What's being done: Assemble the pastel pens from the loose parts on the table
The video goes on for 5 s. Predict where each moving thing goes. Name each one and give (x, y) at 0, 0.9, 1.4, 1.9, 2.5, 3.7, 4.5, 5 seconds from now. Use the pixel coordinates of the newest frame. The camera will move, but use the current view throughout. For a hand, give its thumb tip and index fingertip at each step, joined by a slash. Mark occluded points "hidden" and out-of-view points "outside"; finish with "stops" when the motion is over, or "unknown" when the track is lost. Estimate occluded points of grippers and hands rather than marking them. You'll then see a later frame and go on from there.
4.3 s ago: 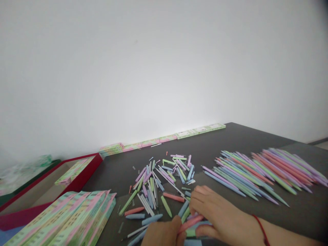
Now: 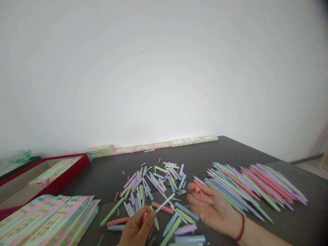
pink pen barrel: (146, 216) (145, 217) (142, 217) (138, 216) hidden (138, 208) (138, 205) (146, 211)
pink pen tip section: (198, 191) (188, 204) hidden hidden (188, 194) hidden (186, 191) (186, 191)
white pen refill: (164, 204) (163, 206) (162, 210) (160, 215) (166, 222) (166, 222) (167, 198) (178, 208)
right hand: (194, 179)/(195, 191) (183, 206)/(189, 211) (180, 223)/(188, 217) (181, 222)/(188, 219) (186, 198)/(191, 202) (182, 207)/(184, 209) (166, 208)/(170, 213) (173, 211)/(167, 215)

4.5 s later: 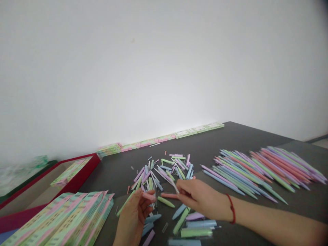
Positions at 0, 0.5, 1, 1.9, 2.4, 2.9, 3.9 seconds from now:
pink pen barrel: (148, 196) (156, 201) (146, 193) (156, 202) (156, 203) (158, 201) (151, 212)
white pen refill: (175, 188) (187, 197) (178, 188) (175, 212) (174, 213) (177, 207) (181, 197)
left hand: (145, 191)/(148, 195) (152, 194)/(157, 199) (144, 187)/(146, 193) (154, 192)/(152, 197) (153, 194)/(152, 200) (157, 193)/(155, 197) (153, 212)/(156, 216)
right hand: (175, 197)/(180, 201) (182, 201)/(176, 204) (183, 195)/(186, 206) (183, 219)/(187, 226) (185, 221)/(188, 229) unknown

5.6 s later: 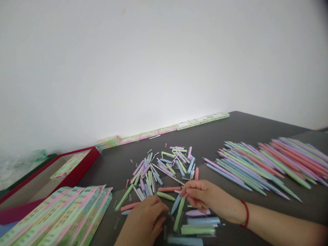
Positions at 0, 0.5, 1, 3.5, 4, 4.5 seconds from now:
white pen refill: (179, 192) (179, 204) (179, 202) hidden hidden (182, 205)
small pink pen clicker: hidden hidden hidden hidden (182, 214) (181, 193)
left hand: (160, 216)/(168, 217) (158, 213)/(162, 215) (173, 207)/(167, 212) unknown
right hand: (184, 192)/(183, 199) (182, 201)/(178, 203) (183, 199)/(173, 202) (184, 213)/(182, 221) (184, 215)/(183, 217) (181, 192)/(185, 198)

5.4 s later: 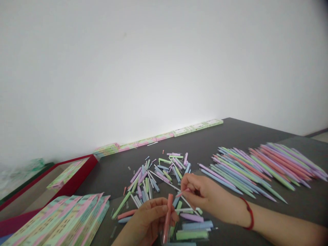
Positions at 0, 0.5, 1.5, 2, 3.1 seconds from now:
pink pen barrel: (168, 215) (170, 221) (167, 200) (174, 208) (167, 227)
white pen refill: (190, 204) (187, 199) (183, 191) (182, 202) (178, 198)
small pink pen clicker: (180, 193) (181, 202) hidden hidden hidden
left hand: (172, 206)/(174, 211) (176, 216)/(177, 221) (171, 200)/(171, 213) (179, 210)/(180, 222) (174, 210)/(178, 218)
right hand: (185, 194)/(185, 197) (188, 202)/(186, 203) (187, 190)/(191, 193) (185, 202)/(190, 204) (183, 183)/(185, 187)

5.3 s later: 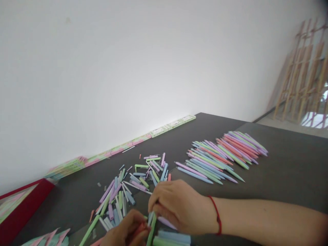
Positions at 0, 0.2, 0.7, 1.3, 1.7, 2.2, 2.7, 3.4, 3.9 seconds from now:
pink pen barrel: hidden (127, 235) (121, 239) (133, 229) (134, 222) (135, 219) (142, 204) (155, 221) (129, 224)
white pen refill: (151, 217) (150, 215) (145, 231) outside outside (142, 236) (162, 186) (164, 208) (163, 183)
right hand: (151, 211)/(151, 216) (154, 207)/(151, 212) (153, 218)/(152, 222) outside outside outside (164, 183)/(157, 193) (160, 214)/(165, 232) (162, 177)/(160, 190)

